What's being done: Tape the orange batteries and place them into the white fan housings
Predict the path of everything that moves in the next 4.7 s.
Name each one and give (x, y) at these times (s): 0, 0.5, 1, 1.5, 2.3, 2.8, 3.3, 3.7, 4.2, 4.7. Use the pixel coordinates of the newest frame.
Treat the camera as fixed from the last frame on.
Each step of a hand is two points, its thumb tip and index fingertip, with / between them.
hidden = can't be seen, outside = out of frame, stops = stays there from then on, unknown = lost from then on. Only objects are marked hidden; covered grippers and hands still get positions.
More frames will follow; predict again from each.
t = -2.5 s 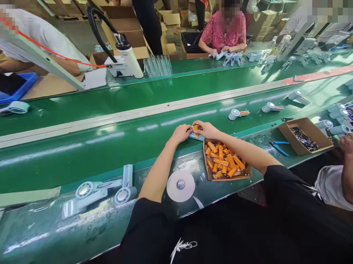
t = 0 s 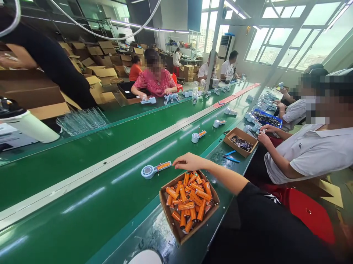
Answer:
white tape roll: (146, 259) (147, 254) (148, 248) (149, 243) (138, 248) (149, 263) stops
white fan housing: outside outside outside outside outside outside (83, 259) (106, 228) (108, 223) (117, 217)
orange battery: hidden hidden hidden (167, 205) (152, 233) (187, 171) (166, 192) (104, 219) (116, 218) (123, 211)
right hand: (176, 167)/(172, 167) outside (171, 195)/(176, 193) (171, 204)/(171, 189) (158, 231)/(158, 211) (182, 176)/(186, 164) (163, 198)/(163, 183) (116, 211)/(108, 201) (126, 211)/(120, 209) (130, 201)/(131, 199)

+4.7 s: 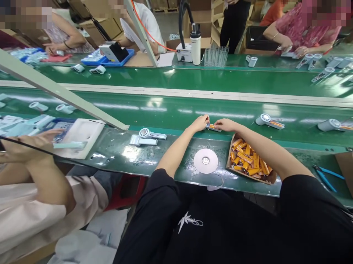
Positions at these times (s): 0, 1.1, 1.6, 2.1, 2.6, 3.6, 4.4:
white tape roll: (206, 161) (206, 161) (206, 161) (206, 161) (196, 147) (203, 151) (207, 152)
white fan housing: (210, 127) (219, 129) (223, 128) (220, 122) (240, 121) stops
orange battery: (213, 127) (224, 130) (226, 126) (227, 122) (246, 124) stops
left hand: (207, 121)/(209, 123) (216, 124)/(218, 124) (219, 123)/(221, 124) (215, 137)/(217, 129) (197, 160)/(199, 151) (204, 161)/(203, 152) (208, 165)/(207, 155)
right hand: (214, 127)/(213, 127) (225, 129)/(221, 127) (225, 130)/(221, 127) (221, 125)/(223, 124) (222, 135)/(223, 135) (239, 161)/(237, 156) (242, 164)/(235, 165)

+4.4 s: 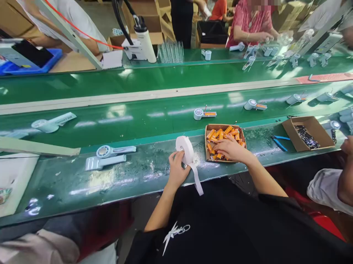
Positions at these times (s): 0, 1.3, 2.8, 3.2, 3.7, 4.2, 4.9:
white tape roll: (185, 150) (189, 148) (178, 160) stops
white fan housing: (113, 151) (113, 151) (125, 144) (191, 124) (191, 122) (196, 122) (193, 120)
orange battery: hidden (209, 147) (252, 135) (215, 123) (198, 117) (199, 121) hidden
left hand: (189, 162)/(185, 153) (185, 158)/(193, 151) (126, 147)/(124, 150) (186, 125)/(187, 126) (192, 117)/(191, 118) (193, 116)/(194, 118) (190, 115)/(191, 116)
right hand: (219, 151)/(213, 154) (206, 151)/(204, 141) (245, 139)/(250, 134) (209, 128)/(210, 115) (197, 119)/(195, 114) (197, 126)/(195, 121) unknown

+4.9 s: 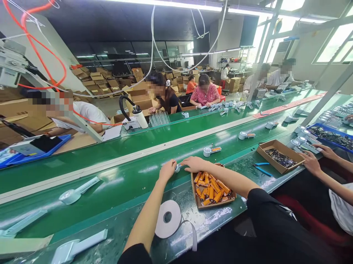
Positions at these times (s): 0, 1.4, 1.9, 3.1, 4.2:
white tape roll: (168, 218) (151, 201) (177, 193) (178, 191) (156, 216)
white fan housing: (178, 167) (184, 160) stops
orange battery: hidden hidden hidden (194, 180) (188, 206)
left hand: (175, 163)/(177, 163) (161, 210)/(153, 203) (180, 208)/(177, 196) (180, 205)/(181, 194) (184, 211)/(185, 207)

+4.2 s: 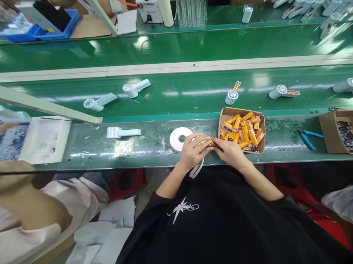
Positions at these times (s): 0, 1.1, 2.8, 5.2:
white tape roll: (181, 139) (181, 139) (181, 139) (176, 132)
white fan housing: (121, 133) (120, 138) (201, 97) (199, 96)
orange battery: (213, 143) (220, 152) (207, 83) (214, 98)
left hand: (209, 146)/(210, 143) (130, 132)/(123, 137) (199, 95)/(199, 97) (185, 148)/(183, 138)
right hand: (212, 146)/(208, 140) (223, 153)/(220, 143) (207, 96)/(203, 87) unknown

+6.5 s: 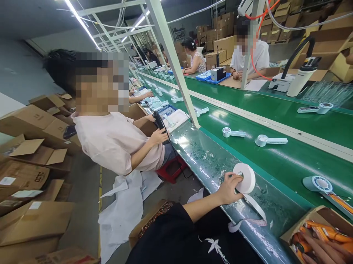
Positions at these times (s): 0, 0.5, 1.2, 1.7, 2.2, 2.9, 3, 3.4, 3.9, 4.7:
white tape roll: (244, 178) (244, 179) (254, 199) (263, 195) (245, 187) (243, 196) (249, 203) (255, 210) (214, 169) (212, 162)
white fan housing: (268, 141) (268, 141) (268, 141) (268, 141) (268, 141) (268, 141) (268, 141) (268, 141) (268, 141) (331, 185)
orange battery: hidden hidden (293, 227) (311, 218) outside outside (330, 231) (311, 226) outside outside
left hand: (245, 197)/(244, 181) (244, 195)/(248, 183) (243, 199)/(258, 204) (255, 202)/(271, 202) (249, 211)/(254, 196) (241, 210)/(255, 207) (242, 210)/(258, 211) (244, 218)/(265, 227) (212, 176)/(217, 169) (301, 182)/(306, 174)

